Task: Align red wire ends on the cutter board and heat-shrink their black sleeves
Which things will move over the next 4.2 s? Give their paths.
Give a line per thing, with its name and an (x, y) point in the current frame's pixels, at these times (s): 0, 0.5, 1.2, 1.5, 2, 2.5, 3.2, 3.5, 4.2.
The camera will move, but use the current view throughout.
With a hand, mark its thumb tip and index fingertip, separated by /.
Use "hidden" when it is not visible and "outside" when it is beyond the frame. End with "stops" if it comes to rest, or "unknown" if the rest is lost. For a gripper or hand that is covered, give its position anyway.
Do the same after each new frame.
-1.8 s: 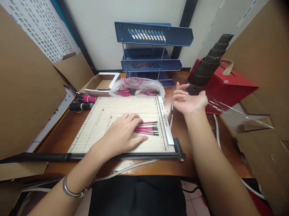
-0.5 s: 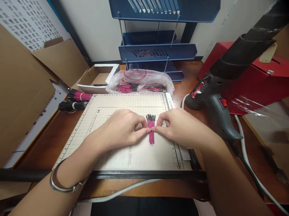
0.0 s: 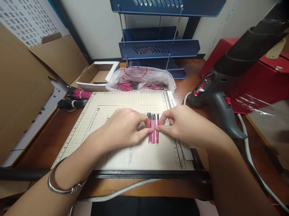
left hand: (151, 130)/(146, 131) (152, 129)/(148, 130) (150, 129)/(147, 130) (153, 130)/(147, 131) (155, 149)/(144, 141) (151, 132)/(145, 135) (147, 128)/(143, 129) (148, 127)/(146, 128) (150, 126)/(149, 126)
right hand: (159, 127)/(162, 131) (158, 126)/(162, 132) (160, 128)/(160, 133) (162, 128)/(169, 131) (166, 138)/(164, 141) (162, 141)/(161, 142) (166, 130)/(174, 134) (159, 131)/(164, 136) (157, 130)/(162, 135)

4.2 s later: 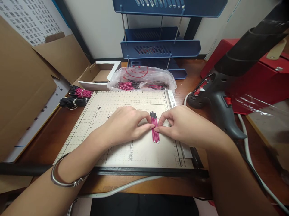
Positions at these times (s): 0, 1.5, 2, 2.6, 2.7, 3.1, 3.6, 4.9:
bundle of red wires with black sleeves: (155, 127) (155, 126) (155, 126) (155, 126) (153, 126) (148, 123) (145, 117) (146, 122)
left hand: (151, 125)/(149, 125) (152, 125)/(147, 127) (154, 124)/(142, 128) (152, 125)/(151, 126) (152, 125)/(150, 127) (148, 125)/(146, 124) (139, 118)/(141, 118) (139, 121)/(139, 124)
right hand: (157, 128)/(162, 134) (161, 125)/(173, 133) (165, 126)/(176, 135) (161, 128)/(165, 135) (161, 128)/(160, 136) (164, 119)/(160, 123) (171, 107)/(164, 111) (169, 110)/(162, 114)

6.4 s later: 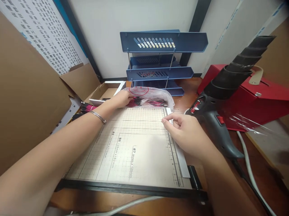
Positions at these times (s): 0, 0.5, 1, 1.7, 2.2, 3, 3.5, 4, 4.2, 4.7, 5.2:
right hand: (164, 121)/(162, 126) (161, 122)/(159, 127) (160, 123)/(159, 129) (159, 124)/(158, 129) (158, 122)/(158, 129) (158, 123)/(159, 130) (158, 123)/(158, 129) (159, 123)/(159, 129) (158, 123)/(159, 129) (158, 122)/(159, 129) (164, 116)/(165, 122)

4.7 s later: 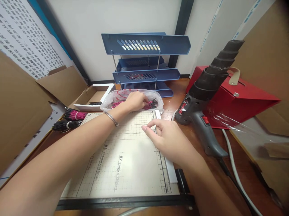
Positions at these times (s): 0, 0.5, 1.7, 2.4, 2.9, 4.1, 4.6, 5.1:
small bunch of red wires with black sleeves: hidden (143, 97) (143, 137) (142, 146) stops
single red wire with black sleeve: hidden hidden (153, 131) (145, 123) (146, 120) (150, 125) stops
left hand: (146, 104)/(148, 103) (141, 100)/(142, 100) (146, 139)/(135, 151) (149, 120)/(148, 129) (149, 122)/(146, 130) (151, 125)/(152, 128) stops
right hand: (145, 127)/(146, 134) (150, 120)/(152, 126) (157, 135)/(158, 142) (147, 128)/(146, 134) (149, 120)/(147, 117) (153, 125)/(153, 125) (151, 127)/(152, 127) (152, 126)/(152, 128)

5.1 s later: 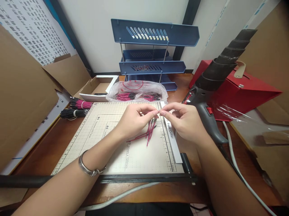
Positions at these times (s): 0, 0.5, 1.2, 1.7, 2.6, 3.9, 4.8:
single red wire with black sleeve: (158, 112) (159, 113) (159, 117) (160, 116) (160, 115) (138, 113) (141, 118)
left hand: (159, 112)/(160, 115) (159, 115)/(161, 115) (158, 119)/(162, 119) (156, 118)/(158, 119) (153, 117)/(154, 120) (137, 114)/(136, 116) (141, 119)/(141, 122)
right hand: (160, 112)/(160, 115) (161, 113)/(160, 116) (162, 116)/(160, 120) (165, 115)/(165, 119) (166, 116)/(169, 118) (161, 129)/(146, 126) (157, 128)/(157, 128)

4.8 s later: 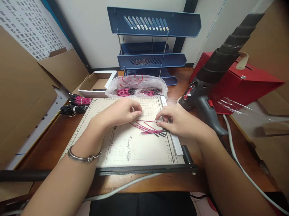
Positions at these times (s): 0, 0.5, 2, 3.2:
single red wire with black sleeve: (141, 113) (142, 111) (157, 112) (156, 110)
left hand: (141, 113)/(141, 116) (142, 111)/(141, 113) (154, 113)/(157, 114) (155, 111)/(156, 113)
right hand: (158, 122)/(157, 122) (164, 126)/(160, 129) (162, 114)/(159, 115) (159, 111)/(158, 113)

